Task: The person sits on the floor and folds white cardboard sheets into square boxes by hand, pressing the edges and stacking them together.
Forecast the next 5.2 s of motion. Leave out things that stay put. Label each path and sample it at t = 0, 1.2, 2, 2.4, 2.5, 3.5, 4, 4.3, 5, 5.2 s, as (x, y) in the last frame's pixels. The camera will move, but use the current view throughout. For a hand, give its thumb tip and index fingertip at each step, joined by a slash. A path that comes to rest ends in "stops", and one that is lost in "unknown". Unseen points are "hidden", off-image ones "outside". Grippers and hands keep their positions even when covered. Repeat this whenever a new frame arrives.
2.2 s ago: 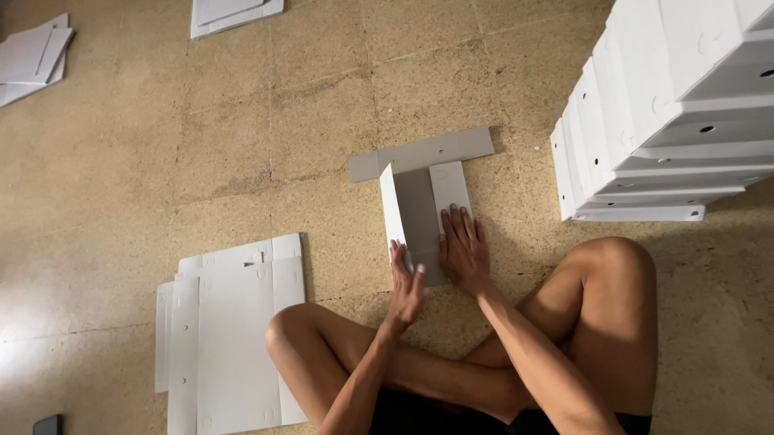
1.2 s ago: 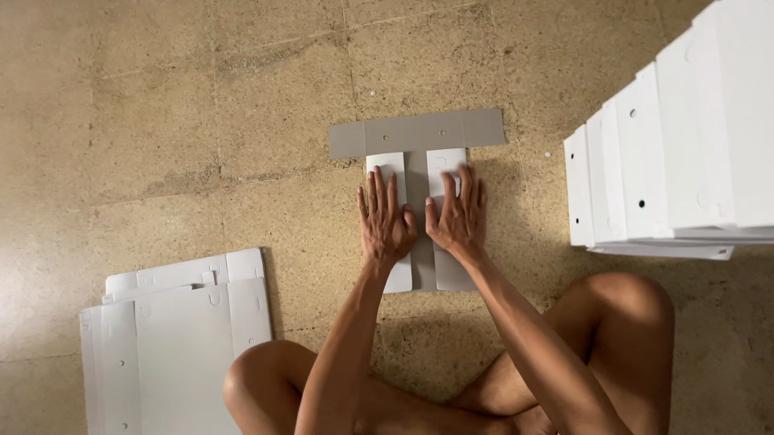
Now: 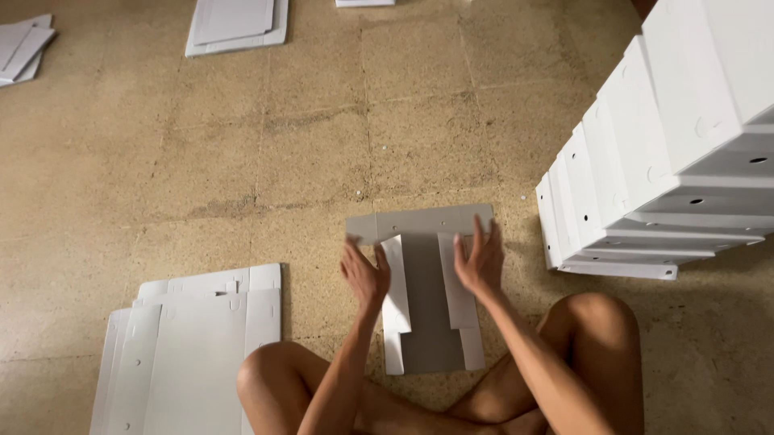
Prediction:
left hand: (382, 245)/(365, 240) (408, 232)/(403, 210) (409, 245)/(400, 226) (419, 258)/(396, 224) (415, 257)/(388, 221) (389, 232)/(375, 205) (385, 243)/(378, 211) (382, 243)/(384, 233) (396, 269)/(398, 243) (403, 277)/(400, 240)
right hand: (453, 236)/(473, 215) (427, 227)/(435, 202) (429, 233)/(443, 212) (419, 240)/(443, 202) (421, 243)/(446, 196) (439, 222)/(446, 195) (455, 222)/(438, 196) (450, 230)/(442, 220) (427, 268)/(429, 235) (418, 269)/(425, 235)

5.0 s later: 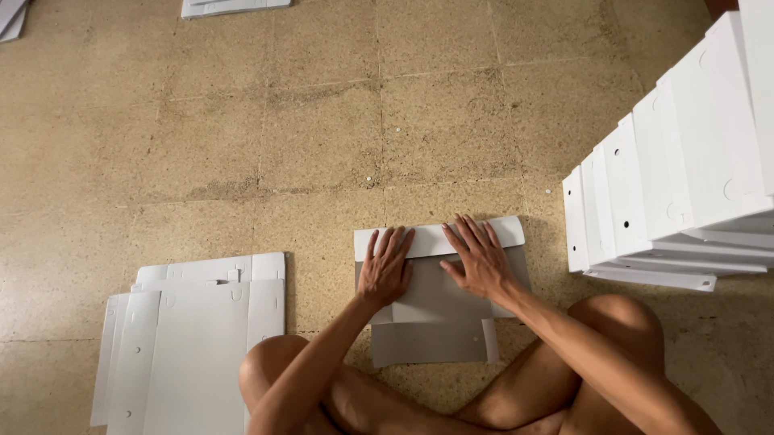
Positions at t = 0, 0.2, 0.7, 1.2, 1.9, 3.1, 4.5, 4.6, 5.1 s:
white and grey cardboard box blank: (439, 278) (438, 277) (435, 278) (440, 287) (426, 269) (455, 249) (468, 262) stops
left hand: (408, 264)/(411, 237) (416, 273)/(414, 233) (422, 269)/(421, 228) (402, 264)/(385, 227) (344, 254)/(326, 246) (411, 232)/(388, 202) (445, 231)/(424, 204) (444, 233)/(424, 204) (445, 245)/(433, 214)
right hand: (441, 265)/(445, 229) (432, 265)/(441, 230) (424, 257)/(424, 225) (485, 253)/(500, 223) (445, 209)/(463, 206) (424, 313)/(401, 260) (429, 298)/(422, 283) (420, 305)/(421, 298) (418, 318)/(416, 332)

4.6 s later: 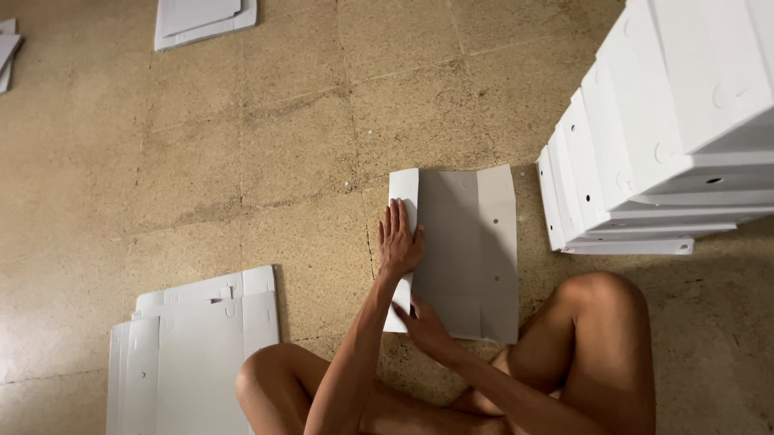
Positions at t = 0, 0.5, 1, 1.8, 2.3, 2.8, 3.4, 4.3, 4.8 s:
white and grey cardboard box blank: (447, 254) (447, 257) (445, 262) (420, 260) (417, 254) (409, 262) (385, 268) stops
left hand: (421, 226)/(400, 200) (423, 238)/(408, 209) (422, 246)/(401, 212) (358, 258)/(360, 247) (353, 245)/(352, 230) (355, 241)/(357, 223) (472, 238)/(458, 240) (442, 260)/(441, 258) (449, 263)/(450, 267)
right hand: (400, 298)/(404, 292) (402, 312)/(402, 325) (408, 317)/(424, 328) (480, 261)/(484, 242) (479, 210)/(491, 196) (460, 220)/(451, 216) (453, 259)/(468, 236) (454, 244)/(456, 255) (455, 263)/(454, 269)

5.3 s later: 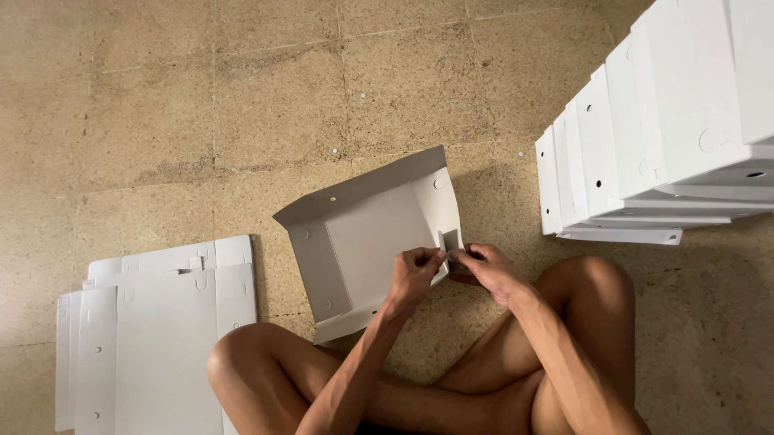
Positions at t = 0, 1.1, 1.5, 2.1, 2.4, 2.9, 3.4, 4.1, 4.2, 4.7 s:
white and grey cardboard box blank: (375, 244) (374, 241) (373, 240) (370, 235) (369, 232) (373, 231) (371, 229) (373, 227) (377, 226) (380, 226)
right hand: (460, 252)/(463, 257) (446, 254)/(446, 255) (452, 251)/(458, 255) (446, 248)/(449, 250) (441, 246)/(444, 249) (436, 255)/(442, 255) (441, 245)/(445, 253) (439, 242)/(444, 255) (445, 246)/(447, 257) (450, 252)/(447, 259)

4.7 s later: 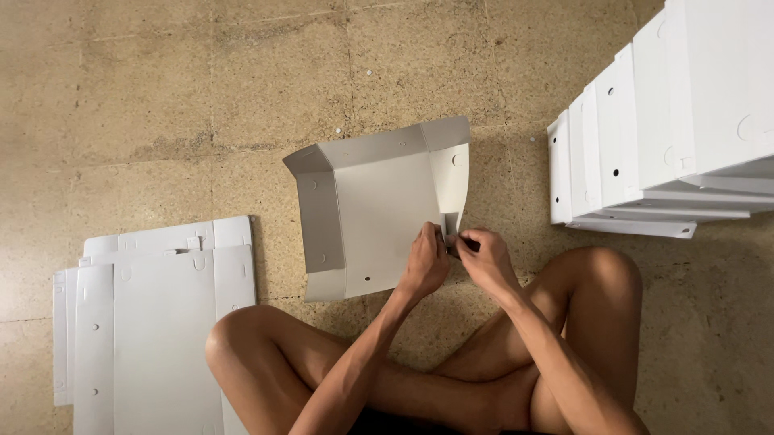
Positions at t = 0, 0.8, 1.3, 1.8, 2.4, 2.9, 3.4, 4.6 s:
white and grey cardboard box blank: (383, 211) (387, 209) (390, 207) (393, 208) (390, 210) (395, 219) (382, 232) (378, 241)
left hand: (435, 239)/(440, 240) (445, 238)/(445, 241) (449, 240)/(451, 230) (452, 232)/(452, 235) (454, 242)/(452, 207) (458, 255)/(464, 238) (448, 248)/(444, 205) (428, 233)/(428, 211)
right hand: (454, 240)/(451, 248) (460, 238)/(455, 252) (440, 225)/(459, 202) (460, 222)/(455, 221) (454, 233)/(455, 218) (459, 233)/(470, 216) (452, 230)/(463, 225) (458, 256)/(460, 239)

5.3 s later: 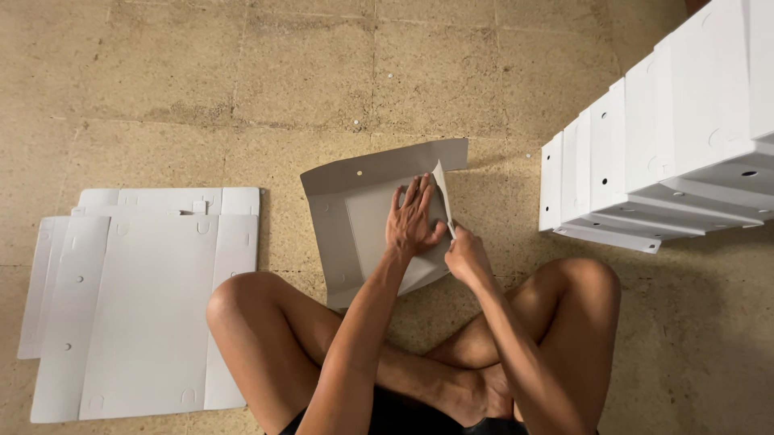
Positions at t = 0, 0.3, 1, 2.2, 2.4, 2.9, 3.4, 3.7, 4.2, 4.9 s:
left hand: (440, 226)/(432, 188) (439, 226)/(434, 186) (429, 190)/(429, 186) (475, 210)/(467, 208) (457, 207)/(448, 213) (458, 188)/(448, 190) (447, 201)/(448, 202) (442, 201)/(444, 205) (455, 203)/(450, 201) (448, 206)/(450, 203)
right hand: (453, 240)/(452, 230) (417, 193)/(437, 174) (458, 167)/(443, 170) (450, 167)/(452, 167) (446, 175)/(452, 176) (447, 210)/(452, 207) (458, 204)/(463, 190) (456, 201)/(460, 192) (454, 201)/(457, 191) (456, 203)/(454, 208)

